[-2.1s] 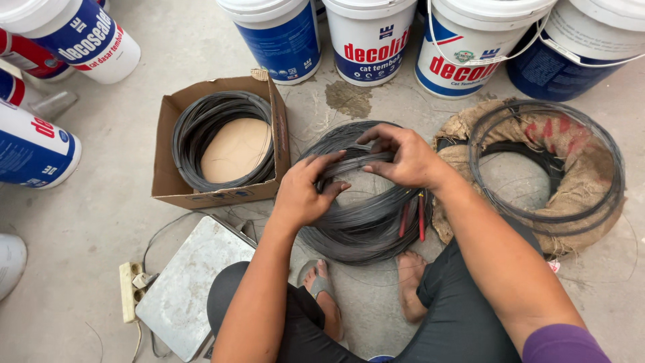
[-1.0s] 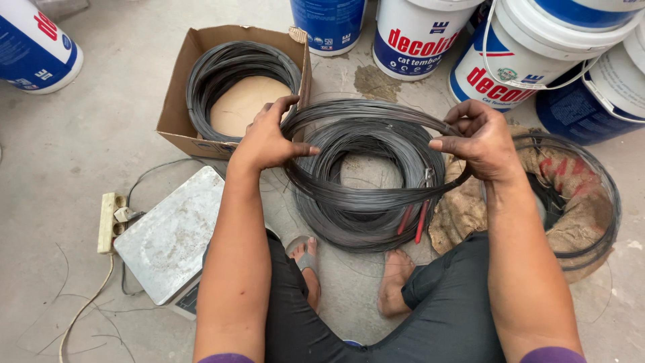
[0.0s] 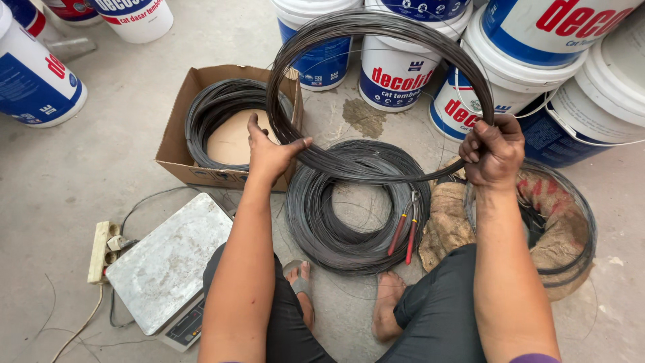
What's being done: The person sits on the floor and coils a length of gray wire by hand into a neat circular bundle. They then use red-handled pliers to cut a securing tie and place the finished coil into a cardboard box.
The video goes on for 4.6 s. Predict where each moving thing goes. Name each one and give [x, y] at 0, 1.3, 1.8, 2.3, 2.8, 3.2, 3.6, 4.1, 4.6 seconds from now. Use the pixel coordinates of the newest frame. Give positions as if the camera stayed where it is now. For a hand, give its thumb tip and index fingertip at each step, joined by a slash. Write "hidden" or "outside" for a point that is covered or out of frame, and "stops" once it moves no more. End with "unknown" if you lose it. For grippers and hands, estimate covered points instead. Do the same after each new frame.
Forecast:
small gray wire coil: [380, 97] [341, 193] [324, 194] [327, 191] [329, 201] [325, 206] [319, 201] stops
left hand: [309, 142]/[253, 114] [309, 169]/[295, 156] [289, 165]/[264, 133] [284, 174]/[268, 132] [330, 183]/[317, 178] [338, 198]/[334, 195] [334, 189]/[323, 191] [344, 188]/[328, 197] [334, 186]/[325, 198]
right hand: [478, 121]/[488, 120] [375, 185]/[383, 166] [356, 186]/[365, 160] [348, 182]/[360, 163] [352, 199]/[359, 164] [353, 194]/[355, 185] [351, 208]/[350, 181] [358, 177]/[358, 177] [331, 187]/[332, 184]

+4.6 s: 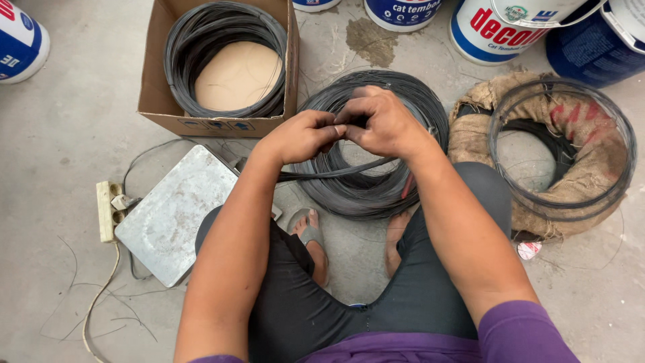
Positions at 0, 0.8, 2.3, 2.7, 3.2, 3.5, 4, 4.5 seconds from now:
small gray wire coil: [328, 151] [343, 152] [349, 136] [353, 132] [348, 136] [305, 147] [311, 142] [324, 138]
left hand: [344, 129]/[334, 144] [368, 132]/[349, 133] [336, 122]/[323, 111] [344, 126]/[337, 107] [334, 121]/[325, 106] [324, 125]/[313, 111] [321, 122]/[300, 108] [336, 108]/[310, 106]
right hand: [341, 131]/[342, 127] [364, 121]/[360, 117] [341, 119]/[338, 125] [346, 121]/[343, 131] [350, 112]/[343, 89] [327, 117]/[318, 116] [345, 113]/[337, 120] [361, 110]/[358, 123]

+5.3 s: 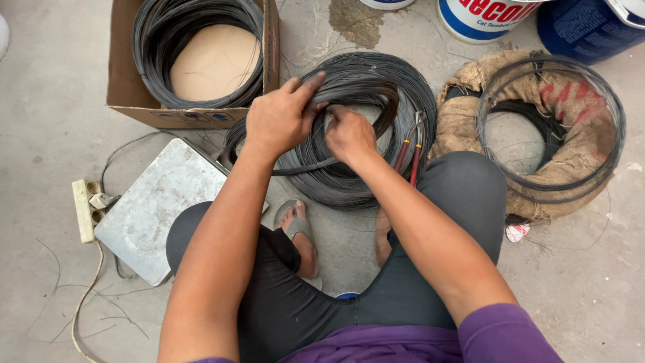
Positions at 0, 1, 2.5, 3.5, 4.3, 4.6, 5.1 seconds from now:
small gray wire coil: [312, 128] [318, 139] [315, 131] [314, 128] [312, 143] [318, 135] [316, 133]
left hand: [323, 104]/[327, 76] [344, 122]/[333, 108] [324, 106]/[321, 95] [333, 105]/[327, 94] [335, 129]/[320, 111] [336, 116]/[331, 103] [322, 110]/[325, 97]
right hand: [333, 117]/[328, 115] [336, 100]/[334, 98] [318, 143]/[328, 122] [331, 129]/[333, 116] [323, 102]/[333, 98] [341, 57]/[341, 46] [332, 124]/[346, 119]

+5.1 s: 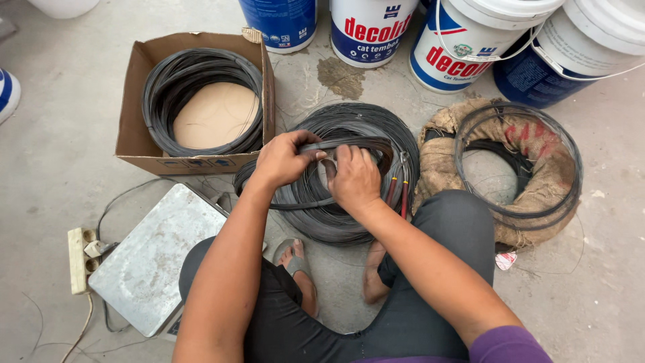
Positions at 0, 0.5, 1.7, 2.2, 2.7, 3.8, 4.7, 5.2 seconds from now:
small gray wire coil: [314, 173] [305, 178] [304, 134] [296, 149] [305, 180] [326, 175] [323, 182] [337, 183]
left hand: [320, 153]/[321, 142] [322, 164]/[320, 149] [260, 127]/[236, 109] [285, 142]/[283, 109] [318, 164]/[310, 155] [308, 159]/[305, 147] [348, 162]/[347, 156] [329, 191]/[328, 169]
right hand: [327, 165]/[340, 161] [319, 149]/[319, 137] [364, 126]/[378, 107] [335, 143]/[335, 130] [329, 164]/[323, 127] [354, 149]/[351, 139] [343, 164]/[344, 147] [355, 165]/[355, 149]

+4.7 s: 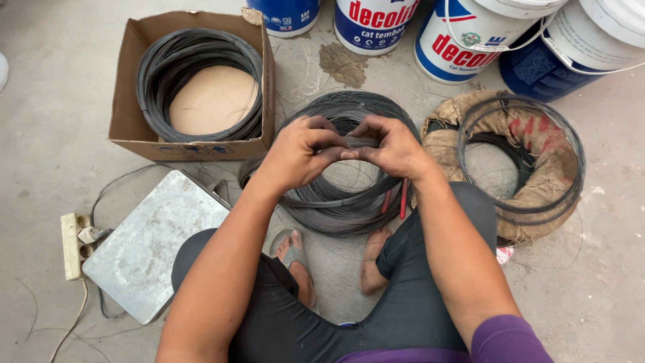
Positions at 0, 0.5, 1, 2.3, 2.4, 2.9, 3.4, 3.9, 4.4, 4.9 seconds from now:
small gray wire coil: [324, 173] [339, 175] [333, 175] [342, 173] [341, 172] [332, 174] [345, 165] [336, 171] [338, 165] [334, 153]
left hand: [352, 153]/[350, 147] [330, 183]/[330, 160] [332, 154]/[336, 152] [368, 155]/[367, 152] [361, 137]/[361, 137] [341, 132]/[340, 128] [339, 140]/[337, 146] [356, 169]/[357, 144] [351, 154]/[344, 140] [327, 140]/[322, 132]
right hand: [345, 155]/[346, 138] [357, 156]/[357, 140] [365, 166]/[357, 132] [362, 159]/[354, 148] [353, 163]/[350, 149] [340, 157]/[338, 130] [333, 160]/[348, 161] [356, 133]/[357, 131] [361, 119]/[361, 111] [330, 151]/[338, 150]

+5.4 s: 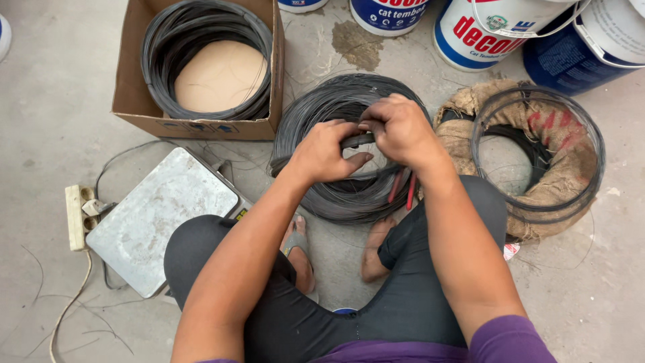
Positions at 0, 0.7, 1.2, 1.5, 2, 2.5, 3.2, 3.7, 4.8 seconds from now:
small gray wire coil: [341, 157] [356, 145] [357, 141] [351, 154] [349, 152] [334, 163] [337, 118] [342, 53] [346, 134]
left hand: [369, 156]/[365, 134] [357, 134]/[353, 118] [346, 132]/[345, 118] [366, 158]/[367, 132] [356, 149]/[343, 123] [359, 166]/[346, 130] [287, 97]/[275, 99] [231, 62]/[238, 81] [286, 109]/[278, 117]
right hand: [360, 122]/[364, 124] [363, 151]/[364, 149] [349, 141]/[355, 143] [360, 136]/[367, 137] [348, 132]/[349, 128] [354, 161]/[345, 147] [392, 117]/[415, 86] [432, 84]/[424, 103] [413, 106]/[429, 116]

